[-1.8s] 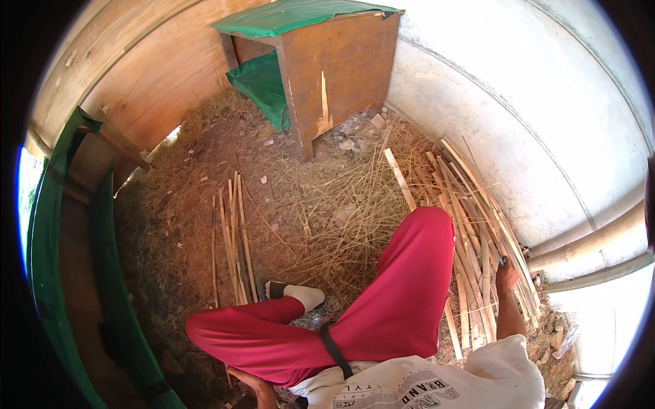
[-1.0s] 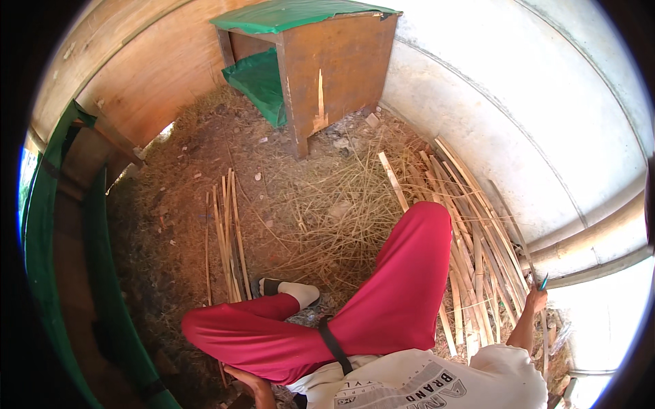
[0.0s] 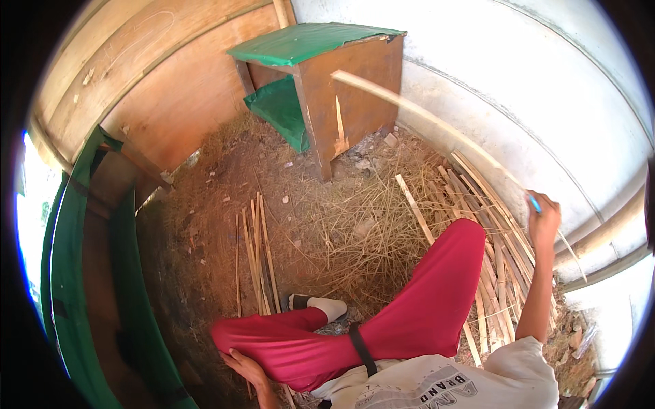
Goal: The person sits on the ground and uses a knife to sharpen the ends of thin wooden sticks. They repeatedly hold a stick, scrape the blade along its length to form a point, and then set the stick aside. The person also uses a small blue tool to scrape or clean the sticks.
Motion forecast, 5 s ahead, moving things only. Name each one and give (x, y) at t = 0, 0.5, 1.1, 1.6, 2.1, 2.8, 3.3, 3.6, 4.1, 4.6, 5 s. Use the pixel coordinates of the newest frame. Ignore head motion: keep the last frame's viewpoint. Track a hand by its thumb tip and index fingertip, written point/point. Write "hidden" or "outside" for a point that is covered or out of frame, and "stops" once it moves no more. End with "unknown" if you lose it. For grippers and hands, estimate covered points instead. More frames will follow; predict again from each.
long thin bamboo strip: (479, 151) (364, 187) (369, 215) (369, 225) (365, 229) (369, 225) (370, 218) (369, 218) (367, 222) (359, 223) (351, 229)
blue utility knife: (534, 203) (408, 192) (394, 222) (396, 236) (395, 241) (397, 236) (411, 222) (410, 222) (402, 222) (397, 218) (395, 223)
left hand: (230, 348)/(220, 347) (246, 340)/(238, 334) (251, 329)/(242, 319) (298, 265)/(286, 246) (291, 276)/(285, 264) (300, 275)/(292, 263) (317, 259)/(311, 243) (315, 259)/(310, 243) (312, 266)/(308, 265) (309, 254)/(305, 248) (306, 256)/(302, 244)
right hand: (530, 200)/(530, 193) (406, 195)/(410, 192) (393, 212)/(385, 205) (391, 219)/(383, 214) (386, 223)/(379, 221) (390, 217)/(384, 216) (400, 206)/(403, 199) (399, 207)/(401, 199) (388, 212)/(390, 200) (385, 213)/(388, 202) (381, 222)/(385, 209)

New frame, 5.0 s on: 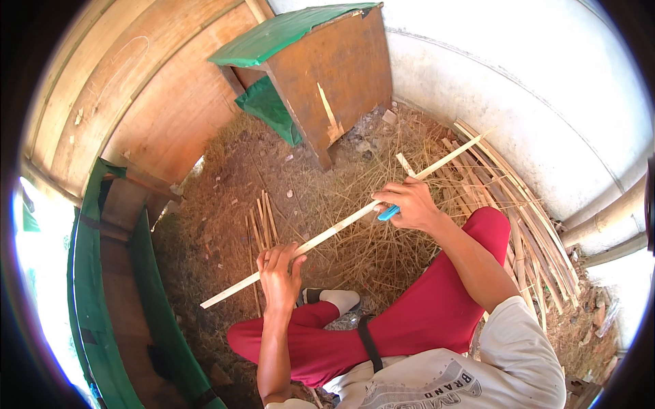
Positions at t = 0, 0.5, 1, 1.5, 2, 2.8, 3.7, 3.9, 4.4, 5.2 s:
long thin bamboo strip: (343, 224) (346, 228) (355, 222) (412, 97) (488, 129) (360, 166) (337, 224) (337, 225) (342, 241) (338, 296)
blue utility knife: (391, 212) (388, 216) (386, 215) (444, 148) (459, 152) (413, 175) (363, 206) (363, 209) (367, 213) (388, 184)
left hand: (300, 258)/(294, 246) (301, 259)/(299, 249) (309, 258)/(300, 249) (294, 266)/(290, 273) (314, 234)/(289, 215) (321, 238)/(317, 232) (322, 286)/(324, 286) (323, 285)/(322, 284) (328, 292)/(337, 298) (311, 362)/(314, 364)
right hand: (376, 212)/(378, 199) (380, 218)/(376, 205) (378, 216)/(376, 204) (424, 136)/(430, 131) (450, 123)/(445, 129) (400, 151)/(390, 157) (364, 211)/(359, 196) (363, 214)/(360, 198) (362, 218)/(369, 208) (384, 187)/(396, 192)

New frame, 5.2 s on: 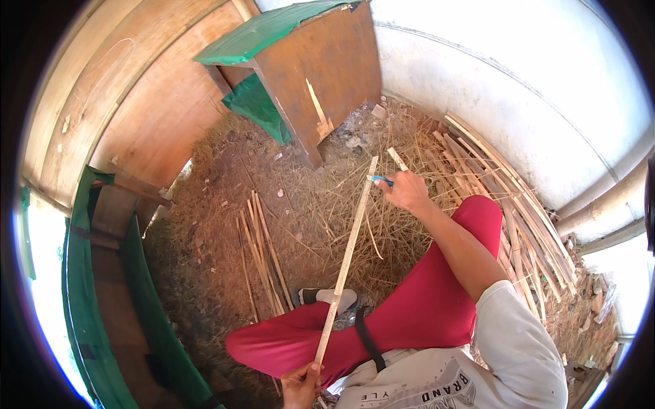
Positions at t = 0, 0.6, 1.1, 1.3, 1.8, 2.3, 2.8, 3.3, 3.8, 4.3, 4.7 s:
long thin bamboo strip: (337, 297) (308, 292) (334, 260) (338, 257) (339, 273) (340, 317) (311, 307) (331, 263) (339, 252) (341, 261) (343, 279)
blue utility knife: (382, 180) (404, 180) (353, 236) (357, 233) (363, 214) (388, 190) (386, 185) (376, 202) (361, 220) (361, 218) (375, 198)
left hand: (314, 366)/(316, 367) (299, 367)/(301, 368) (327, 315)/(326, 314) (333, 310)/(333, 310) (329, 337)/(328, 340) (320, 384)/(322, 387) (303, 393)/(304, 392) (319, 309)/(326, 311) (328, 291)/(337, 297) (331, 305)/(341, 314) (325, 337)/(335, 345)
right hand: (378, 183)/(389, 187) (394, 180)/(407, 184) (352, 241)/(354, 231) (356, 238)/(359, 228) (361, 217)/(370, 215) (380, 193)/(394, 200) (382, 185)/(395, 194) (371, 203)/(372, 202) (357, 225)/(362, 221) (357, 226)/(363, 217) (374, 200)/(383, 201)

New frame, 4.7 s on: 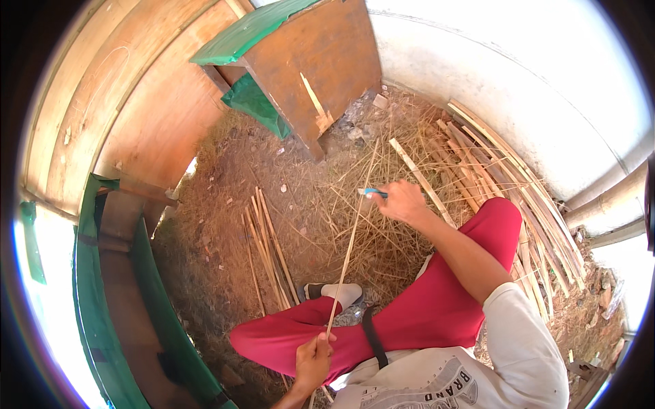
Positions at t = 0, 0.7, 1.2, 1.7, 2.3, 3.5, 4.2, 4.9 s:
long thin bamboo strip: (343, 276) (328, 307) (331, 265) (336, 251) (340, 255) (337, 305) (320, 284) (332, 239)
blue utility knife: (375, 192) (405, 171) (382, 180) (360, 216) (357, 217) (382, 186) (393, 167) (367, 202)
left hand: (325, 335)/(336, 343) (299, 377)/(308, 379) (307, 325)/(324, 329) (326, 295)/(337, 303) (330, 297)/(340, 311) (315, 368)/(312, 371) (301, 357)/(306, 363) (321, 312)/(318, 309)
right hand: (373, 194)/(383, 195) (400, 172)/(413, 178) (377, 182)/(387, 189) (356, 218)/(364, 217) (355, 224)/(363, 218) (381, 187)/(394, 191) (391, 170)/(404, 178) (362, 206)/(366, 205)

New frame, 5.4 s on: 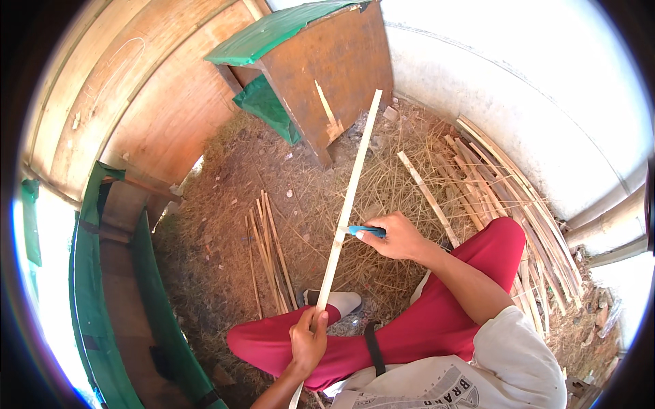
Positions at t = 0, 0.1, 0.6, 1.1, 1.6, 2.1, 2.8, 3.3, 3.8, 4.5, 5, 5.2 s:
long thin bamboo strip: (337, 247) (337, 247) (340, 255) (333, 268) (338, 275) (341, 294) (307, 327) (271, 280) (322, 280) (332, 285) (340, 284) (338, 281)
blue utility knife: (365, 231) (365, 231) (363, 230) (354, 238) (360, 228) (382, 202) (392, 192) (398, 184) (401, 192) (413, 184) (422, 178) (425, 176)
left hand: (325, 313)/(321, 312) (325, 314)/(321, 312) (325, 315)/(334, 318) (321, 321)/(332, 328) (325, 328)/(336, 337) (318, 360)/(327, 368) (287, 384)/(290, 387) (268, 349)/(262, 343) (294, 346)/(317, 350) (285, 339)/(307, 352) (305, 342)/(310, 337) (304, 337)/(302, 328)
right hand: (361, 236)/(364, 230) (361, 236)/(363, 230) (360, 235)/(364, 227) (353, 242)/(359, 234) (359, 233)/(366, 228) (379, 204)/(388, 207) (413, 181)/(425, 185) (398, 188)/(412, 191) (382, 180)/(383, 191) (394, 172)/(395, 173) (404, 164)/(409, 167) (408, 162)/(413, 165)

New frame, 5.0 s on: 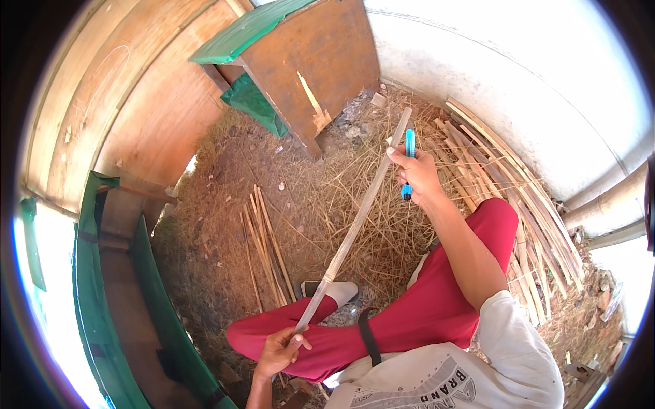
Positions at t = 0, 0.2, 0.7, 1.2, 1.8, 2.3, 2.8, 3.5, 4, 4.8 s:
long thin bamboo strip: (331, 274) (328, 271) (324, 256) (321, 244) (327, 241) (328, 264) (329, 288) (304, 285) (306, 277) (303, 244)
blue utility knife: (408, 163) (412, 161) (417, 157) (400, 141) (347, 216) (355, 201) (360, 196) (373, 178) (376, 173) (368, 193)
left hand: (300, 334)/(306, 329) (300, 330)/(298, 320) (291, 314)/(279, 307) (293, 310)/(295, 309) (309, 305)/(326, 312) (311, 326)/(324, 337) (311, 350)/(323, 363) (285, 347)/(292, 360) (290, 339)/(295, 343) (261, 296)/(262, 293)
right hand: (389, 150)/(394, 153) (393, 148)/(398, 150) (400, 141)/(405, 146) (394, 145)/(387, 150) (344, 223)/(349, 208) (354, 208)/(358, 198) (359, 199)/(365, 195) (371, 182)/(383, 189) (374, 178)/(380, 181) (364, 205)/(363, 181)

